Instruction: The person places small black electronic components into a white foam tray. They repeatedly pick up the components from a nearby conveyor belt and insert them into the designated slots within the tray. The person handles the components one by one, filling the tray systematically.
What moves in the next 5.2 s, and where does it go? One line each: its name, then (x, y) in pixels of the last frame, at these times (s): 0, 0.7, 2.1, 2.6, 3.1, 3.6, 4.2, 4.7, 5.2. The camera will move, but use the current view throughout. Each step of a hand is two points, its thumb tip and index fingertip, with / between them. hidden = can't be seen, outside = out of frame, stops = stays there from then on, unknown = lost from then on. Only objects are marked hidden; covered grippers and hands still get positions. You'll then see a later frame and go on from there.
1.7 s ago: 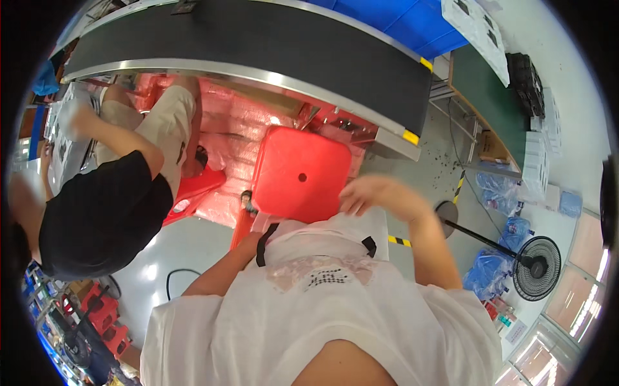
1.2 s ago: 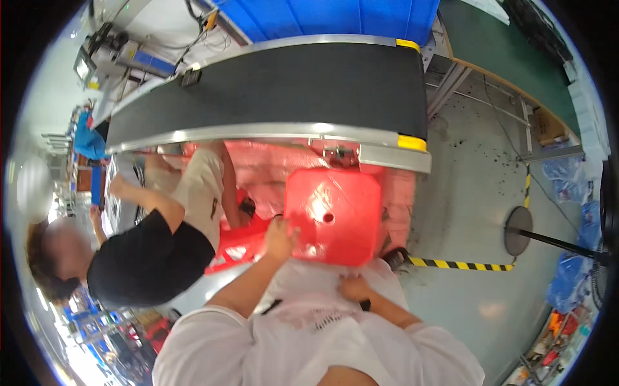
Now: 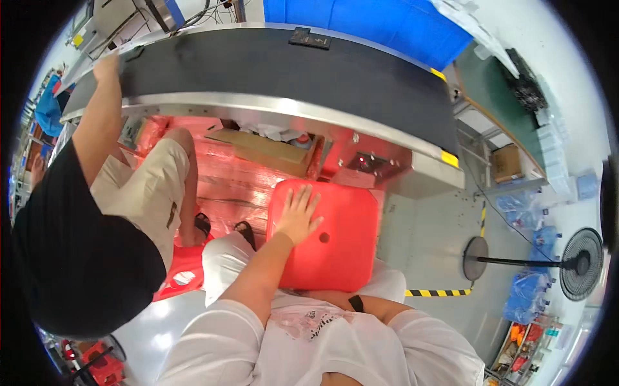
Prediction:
stack of black L-shaped components: (310, 40) (310, 40) (385, 242) (397, 108) (388, 60) (412, 67) (380, 55) (335, 35) (347, 32)
left hand: (321, 217)/(316, 192) (288, 227)/(268, 220) (293, 264)/(277, 243) (332, 209)/(322, 197) (337, 204)/(326, 197) (340, 202)/(331, 194) (336, 198)/(329, 194) (326, 195)/(318, 187) (326, 195)/(317, 186)
right hand: (301, 291)/(303, 287) (415, 78)/(423, 78) (404, 253)/(398, 245) (424, 104)/(421, 100) (393, 59)/(414, 61) (398, 56)/(427, 65) (362, 46)/(395, 52) (312, 27)/(356, 32) (329, 31)/(356, 33)

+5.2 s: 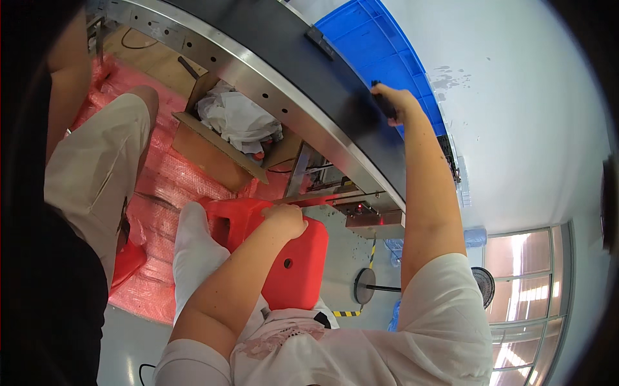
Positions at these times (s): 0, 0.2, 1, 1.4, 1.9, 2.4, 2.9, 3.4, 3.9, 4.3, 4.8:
stack of black L-shaped components: (383, 101) (365, 71) (347, 52) (338, 65) (369, 105) (409, 190) (391, 288) (376, 302) (375, 294) (384, 284) (427, 172)
white six-slot tray: hidden hidden (187, 26) (187, 26) (187, 26) (187, 26) (247, 48) (227, 252) (267, 249) (287, 260) (294, 261)
left hand: (305, 224)/(289, 212) (303, 223)/(287, 210) (300, 221)/(287, 209) (299, 221)/(285, 209) (284, 213)/(272, 205) (223, 155)/(223, 156) (240, 91)/(232, 82) (166, 299)/(170, 273) (228, 238)/(224, 234) (262, 257)/(264, 234) (273, 281)/(274, 257)
right hand: (372, 91)/(382, 102) (355, 60)/(365, 74) (333, 38)/(341, 49) (313, 44)/(337, 53) (359, 97)/(371, 106) (402, 195)/(418, 172) (385, 301)/(396, 261) (370, 313)/(381, 280) (370, 305)/(382, 276) (379, 295)/(391, 269) (422, 178)/(434, 162)

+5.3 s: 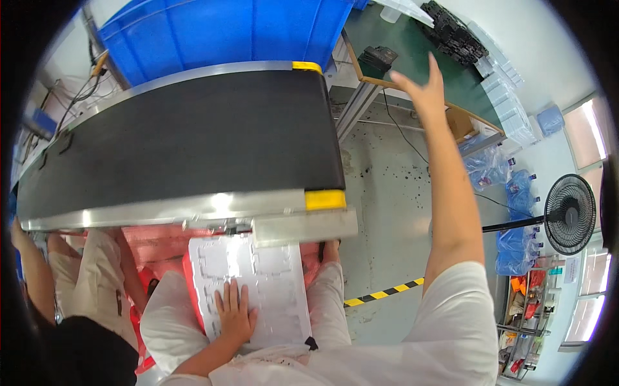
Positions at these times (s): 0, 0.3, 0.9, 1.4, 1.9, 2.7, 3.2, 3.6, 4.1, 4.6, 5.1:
black L-shaped component: (66, 143) (66, 143) (66, 143) (150, 235) (251, 296) (278, 247) (277, 251) stops
black L-shaped component: (43, 161) (43, 161) (43, 161) hidden hidden (224, 257) stops
black L-shaped component: hidden hidden hidden hidden hidden (42, 227) (42, 227) (139, 107) (168, 222) (280, 293) (282, 288)
black L-shaped component: hidden hidden hidden hidden hidden hidden hidden (51, 186) (114, 241) (177, 275) (223, 293)
left hand: (256, 311)/(244, 288) (260, 299)/(248, 278) (90, 252)/(82, 241) (84, 135)/(96, 117) (75, 184)/(73, 156) (222, 250)/(206, 231) (204, 266)/(186, 248) (117, 264)/(113, 253) (96, 121)/(104, 106) unknown
right hand: (392, 76)/(432, 56) (373, 290)/(371, 267) (129, 130)/(147, 104) (157, 98)/(170, 80) (266, 279)/(259, 266) (278, 270)/(273, 252) (210, 300)/(207, 281) (161, 91)/(176, 77) (166, 193)/(166, 179) (284, 283)/(278, 273) (289, 285)/(284, 267)

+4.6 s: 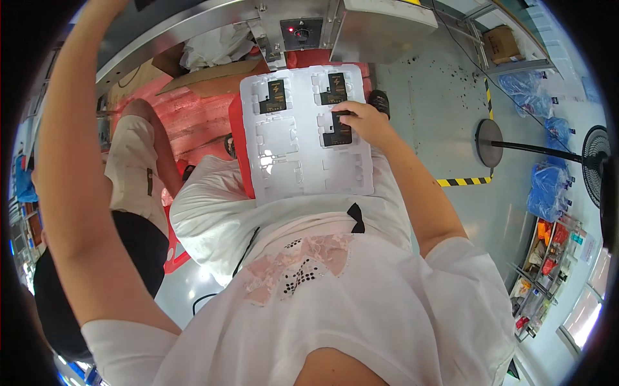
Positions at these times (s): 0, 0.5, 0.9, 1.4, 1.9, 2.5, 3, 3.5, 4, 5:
black L-shaped component: (227, 97) (274, 133) (284, 130) (283, 133) (285, 139) stops
black L-shaped component: hidden hidden hidden hidden hidden outside (347, 178) (348, 179) (344, 175) (354, 180)
black L-shaped component: hidden hidden hidden hidden outside hidden hidden (286, 174) (289, 173) (294, 178)
right hand: (343, 124)/(336, 114) (345, 133)/(343, 110) (351, 123)/(344, 106) (344, 159)/(342, 142) outside outside (351, 164)/(345, 152) (343, 181)/(345, 161) (346, 157)/(361, 154) (376, 143)/(393, 132)

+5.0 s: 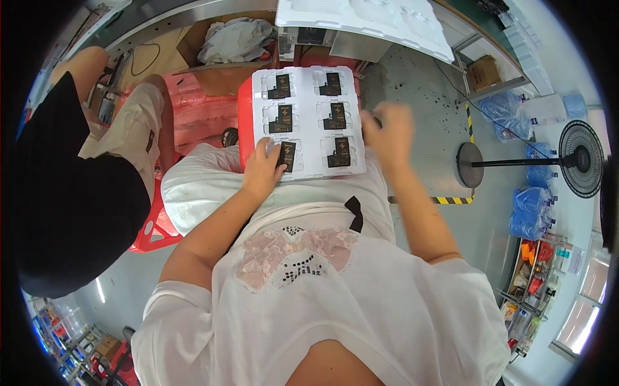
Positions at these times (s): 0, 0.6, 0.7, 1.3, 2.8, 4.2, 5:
white six-slot tray: (368, 17) (441, 21) (449, 42) (311, 126) (305, 121) (296, 128) (296, 127)
black L-shaped component: hidden outside outside outside (266, 87) (273, 85) (273, 85)
left hand: (282, 165)/(276, 148) (283, 171)/(277, 159) (283, 171)/(277, 159) (257, 116)/(256, 112) (255, 134)/(245, 126) (249, 142)/(241, 137) (242, 137)/(234, 127)
right hand: (363, 120)/(379, 112) (475, 85)/(474, 61) (486, 98)/(485, 74) (312, 132)/(331, 103) (266, 79)/(261, 72) (340, 142)/(356, 134) (289, 113)/(289, 110)

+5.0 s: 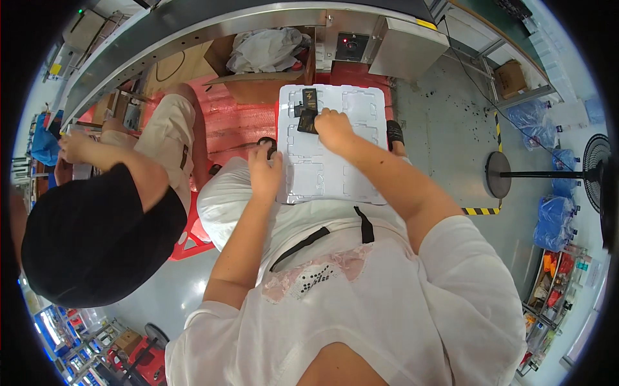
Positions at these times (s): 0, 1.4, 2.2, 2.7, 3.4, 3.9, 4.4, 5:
black L-shaped component: (307, 123) (311, 138) stops
black L-shaped component: hidden (358, 111) (358, 143) stops
black L-shaped component: hidden hidden hidden (178, 1) hidden hidden outside (384, 68)
left hand: (279, 155)/(270, 144) (311, 156)/(313, 136) (311, 129)/(305, 114) (316, 136)/(307, 116) (292, 149)/(271, 143) (294, 145)/(276, 142) outside outside
right hand: (324, 130)/(324, 126) (371, 104)/(361, 98) (359, 155)/(357, 139) (351, 134)/(346, 117) (368, 150)/(388, 135) (356, 133)/(372, 121) outside (399, 49)/(395, 37)

